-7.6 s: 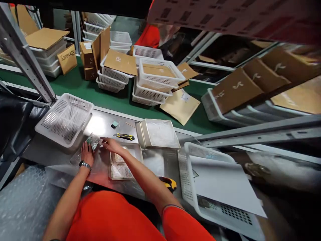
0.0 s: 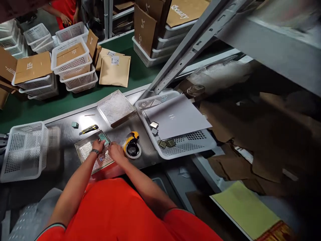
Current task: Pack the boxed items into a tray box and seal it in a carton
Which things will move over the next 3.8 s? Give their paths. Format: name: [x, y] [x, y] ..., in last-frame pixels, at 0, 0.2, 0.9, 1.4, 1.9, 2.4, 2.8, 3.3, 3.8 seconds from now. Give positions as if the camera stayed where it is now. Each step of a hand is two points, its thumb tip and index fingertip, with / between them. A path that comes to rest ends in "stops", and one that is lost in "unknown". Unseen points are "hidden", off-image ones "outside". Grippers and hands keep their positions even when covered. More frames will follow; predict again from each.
row of small green boxes: [103, 139] [103, 138] [98, 140] [99, 141] [100, 142] [102, 142] [104, 140] [103, 142] [102, 147]
bunch of small dark green boxes: [167, 143] [167, 143] [167, 143] [167, 143] [167, 143] [167, 143] [162, 141] [167, 139] [130, 155]
left hand: [105, 139]/[103, 139] [104, 140]/[103, 141] [94, 148]/[91, 144] [101, 152]/[100, 145] [103, 159]/[102, 156] [103, 142]/[102, 133] [103, 144]/[100, 133] [102, 144]/[97, 135] [57, 195]/[53, 192]
right hand: [108, 148]/[109, 149] [110, 147]/[109, 146] [105, 147]/[97, 139] [105, 148]/[98, 140] [103, 148]/[95, 137] [146, 149]/[142, 141] [162, 148]/[162, 139] [167, 144]/[165, 139] [128, 158]/[127, 152]

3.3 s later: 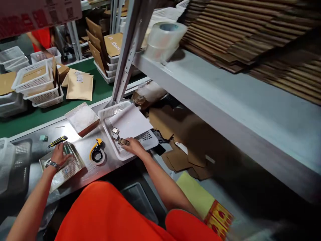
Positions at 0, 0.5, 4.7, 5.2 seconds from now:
yellow and black utility knife: [58, 141] [58, 141] [40, 197] [51, 182]
bubble wrap sheet: hidden [29, 222] [42, 192] [41, 190]
bunch of small dark green boxes: [123, 142] [87, 158] hidden hidden
left hand: [70, 153]/[66, 144] [15, 215]/[11, 212] [30, 214]/[25, 201] [31, 207]/[27, 193]
right hand: [125, 146]/[124, 142] [86, 162]/[88, 156] [22, 214]/[25, 208] [37, 196]/[36, 194]

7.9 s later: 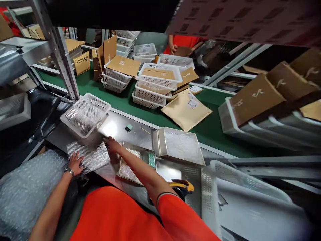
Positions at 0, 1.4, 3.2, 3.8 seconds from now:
yellow and black utility knife: [107, 140] [152, 193] stops
bubble wrap sheet: [89, 157] [104, 157] [101, 155] [102, 153]
small teal box: [128, 127] [129, 128] [95, 145] hidden
pair of small shiny dark boxes: hidden hidden [224, 197] [155, 163]
left hand: [80, 168]/[82, 158] [99, 158]/[102, 148] [92, 156]/[95, 149] [94, 159]/[97, 145]
right hand: [109, 150]/[103, 139] [128, 132]/[129, 127] [217, 207]/[218, 190] [152, 172]/[157, 152]

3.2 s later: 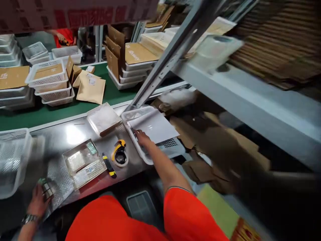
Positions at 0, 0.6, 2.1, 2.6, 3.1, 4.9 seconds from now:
bubble wrap sheet: [58, 184] [56, 182] [56, 182] [38, 193] [42, 187] [50, 181]
bunch of small dark green boxes: [48, 191] [47, 193] [53, 184] [49, 189] [44, 193] [48, 186]
pair of small shiny dark boxes: [135, 133] [90, 153] hidden hidden hidden hidden
left hand: [48, 197]/[47, 185] [51, 198]/[45, 180] [54, 191]/[48, 177] unknown
right hand: [137, 141]/[132, 131] [94, 161]/[86, 144] [57, 173]/[60, 175] [32, 190]/[38, 193] [45, 193]/[43, 192] [56, 177]/[51, 176]

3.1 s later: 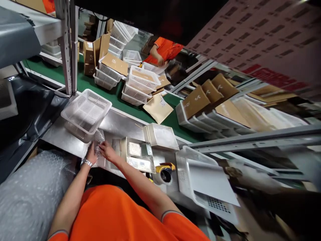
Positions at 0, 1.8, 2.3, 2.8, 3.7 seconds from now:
yellow tape dispenser: [165, 173] [165, 173] [163, 171] [165, 159] hidden
bubble wrap sheet: [99, 145] [105, 146] [103, 147] stops
right hand: [100, 150]/[96, 148] [115, 147]/[110, 143] [160, 169]/[166, 166] [174, 155]/[167, 152] unknown

